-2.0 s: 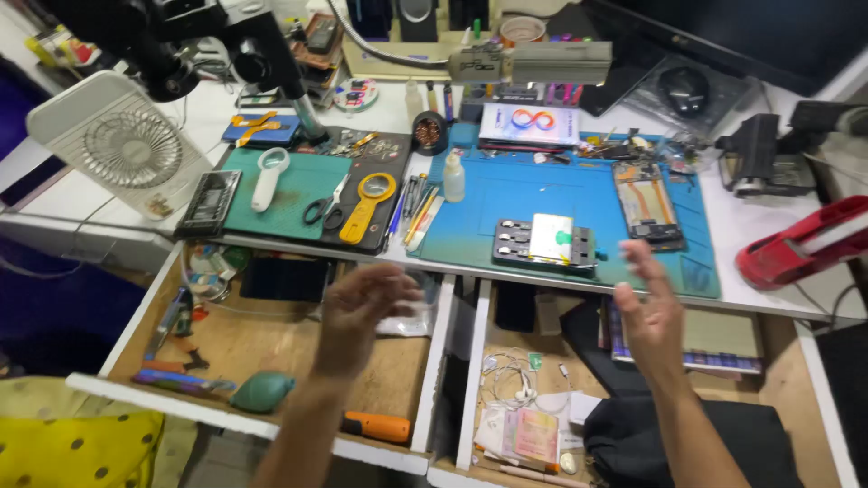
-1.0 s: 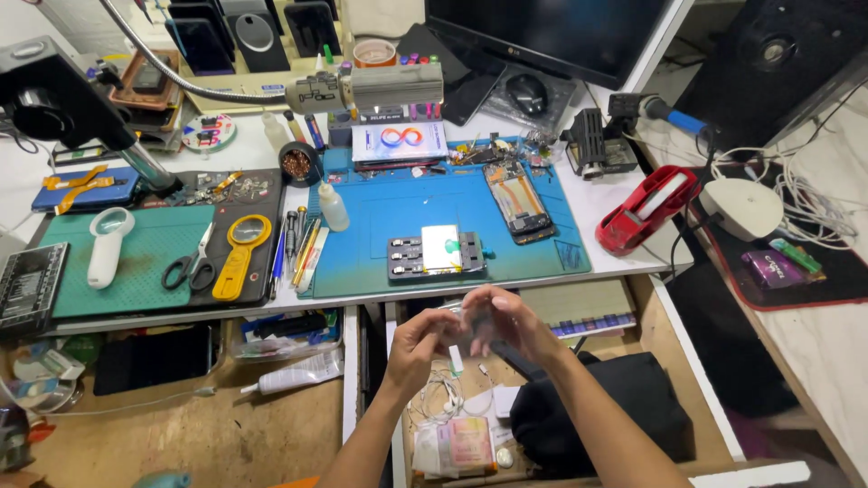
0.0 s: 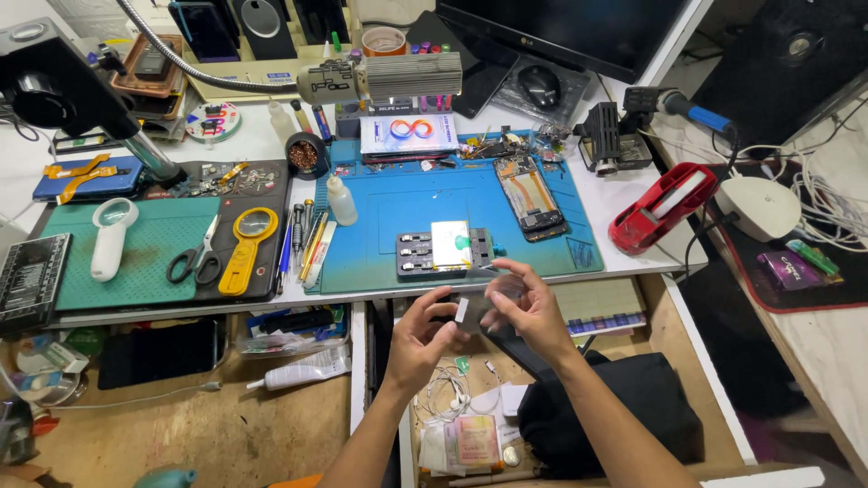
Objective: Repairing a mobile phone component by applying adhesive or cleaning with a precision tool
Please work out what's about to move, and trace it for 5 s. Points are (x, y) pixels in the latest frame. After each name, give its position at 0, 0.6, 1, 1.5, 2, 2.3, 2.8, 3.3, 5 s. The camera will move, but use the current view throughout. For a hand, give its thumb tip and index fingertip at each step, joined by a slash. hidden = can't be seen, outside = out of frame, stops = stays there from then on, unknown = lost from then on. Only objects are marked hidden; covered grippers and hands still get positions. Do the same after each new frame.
clear plastic film: (483, 306) (476, 298) (497, 323) (513, 327) (480, 338) (485, 337) (478, 340) (481, 343) hidden
left hand: (453, 326)/(448, 287) (462, 339)/(456, 298) (478, 372)/(509, 358) (482, 352)/(487, 344) (466, 332)/(456, 309) (469, 329)/(454, 313) (466, 325)/(452, 303) (467, 326)/(458, 317) unknown
right hand: (494, 295)/(495, 259) (543, 267)/(499, 254) (562, 266)/(485, 275) (530, 278)/(510, 249) (490, 320)/(451, 312) (504, 308)/(458, 319) (487, 319)/(455, 331) (490, 321)/(453, 334) (479, 329)/(465, 329)

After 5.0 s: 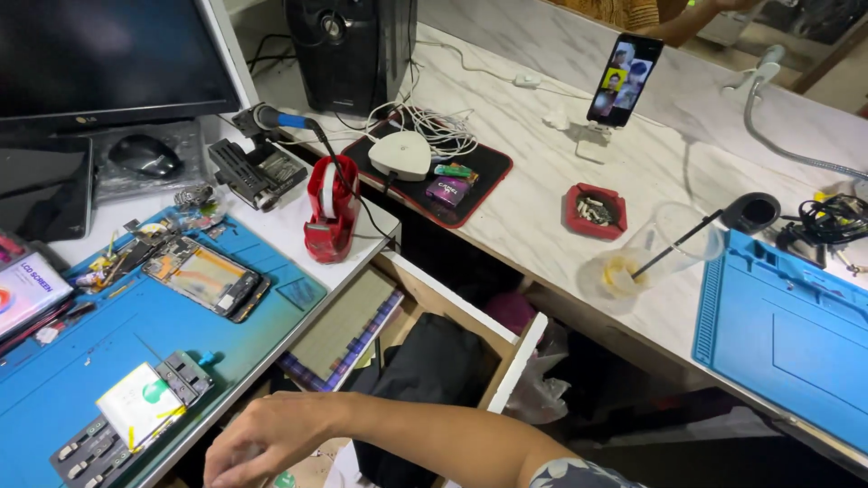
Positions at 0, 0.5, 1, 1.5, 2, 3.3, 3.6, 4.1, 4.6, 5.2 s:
clear plastic film: hidden hidden (317, 411) (579, 352) hidden hidden hidden hidden hidden hidden
right hand: (224, 473)/(213, 484) (235, 464)/(215, 465) (317, 401)/(301, 400) (600, 350)/(597, 338) (554, 388)/(538, 381) (508, 405)/(522, 355) (561, 375)/(580, 386) (558, 329)/(548, 316) (265, 353)/(250, 312) (275, 364)/(261, 318)

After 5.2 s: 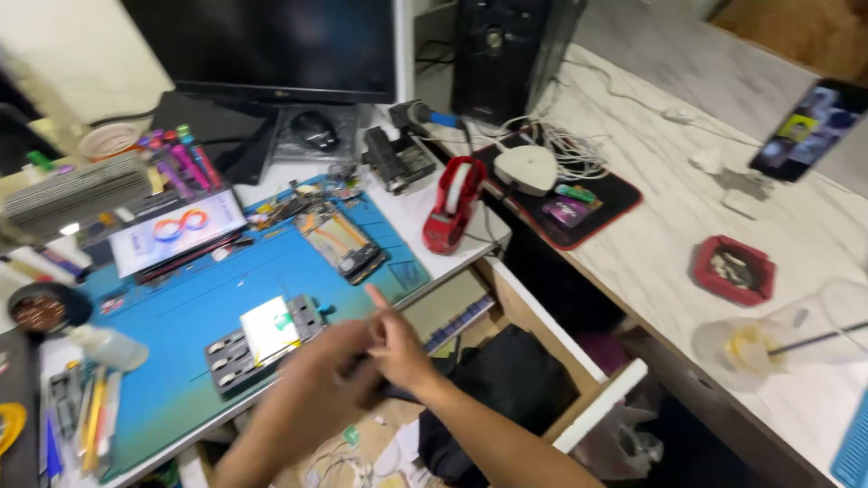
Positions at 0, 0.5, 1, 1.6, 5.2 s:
right hand: (370, 330)/(370, 287) (355, 346)/(348, 290) (349, 346)/(347, 288) (369, 336)/(369, 287) (362, 339)/(362, 290)

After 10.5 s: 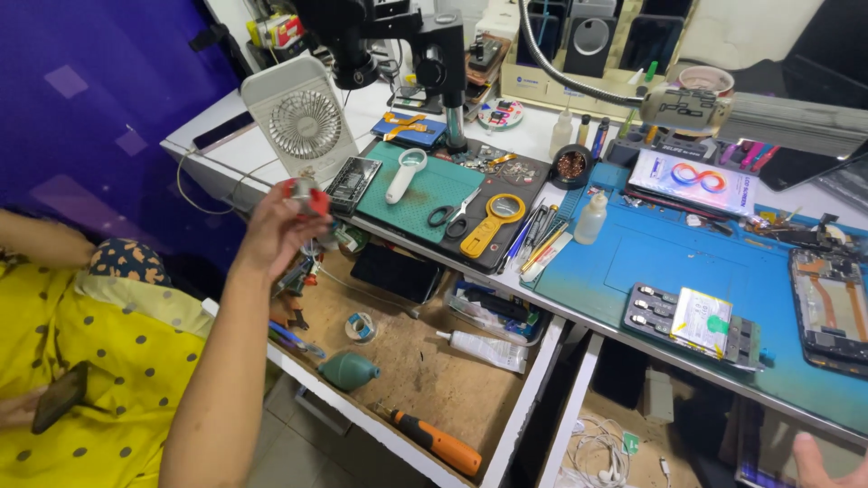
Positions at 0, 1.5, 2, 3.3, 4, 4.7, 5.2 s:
grey wire spool: (359, 327) (312, 295) (292, 258) outside outside outside (714, 455)
small red solder spool: (305, 198) (838, 462) hidden outside outside outside (792, 483)
left hand: (307, 209)/(313, 188) (321, 298)/(310, 291) (283, 250)/(281, 260) (791, 481)/(795, 468) outside (742, 478)/outside (715, 415)/(728, 438)
right hand: (810, 432)/(865, 415) (840, 437)/(822, 424) (830, 427)/(819, 446) outside/(758, 433) outside/(803, 460) (789, 486)/(770, 473) (774, 482)/(738, 445)

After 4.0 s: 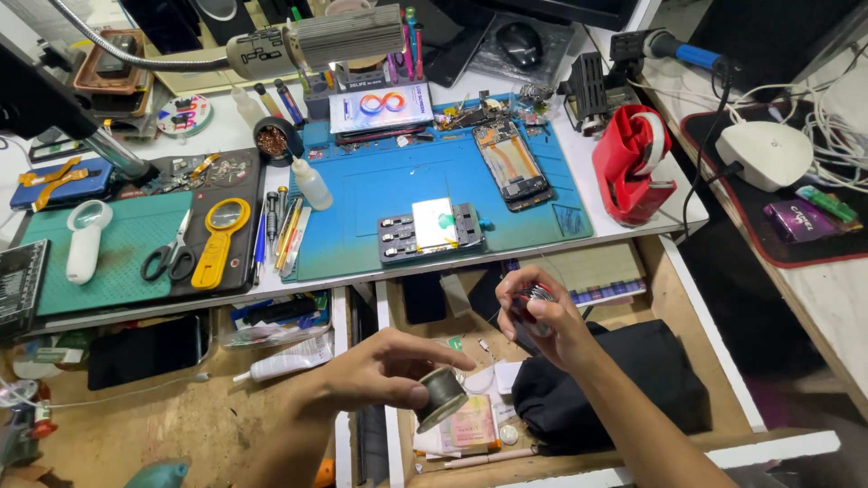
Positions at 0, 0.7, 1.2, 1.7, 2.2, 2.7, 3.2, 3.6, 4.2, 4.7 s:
grey wire spool: (439, 399) (446, 380) (425, 348) (441, 386) (418, 379) (404, 380) (415, 367) (423, 357) (430, 346) (432, 293)
small red solder spool: (537, 300) (521, 317) (512, 316) (505, 334) (527, 323) (524, 312) (583, 281) (499, 335) (505, 327) (516, 302)
left hand: (424, 395)/(471, 368) (476, 339)/(478, 368) (443, 303)/(465, 312) (478, 343)/(483, 366) (454, 344)/(454, 366) (439, 349)/(441, 371) (373, 343)/(367, 363) (455, 304)/(456, 337) (438, 294)/(455, 306) (418, 289)/(447, 254)
right hand: (527, 303)/(508, 296) (504, 323)/(496, 320) (498, 325)/(479, 310) (494, 352)/(457, 298) (539, 338)/(484, 277) (522, 323)/(491, 258) (585, 268)/(581, 247) (493, 351)/(464, 321) (498, 344)/(471, 312) (505, 311)/(481, 285)

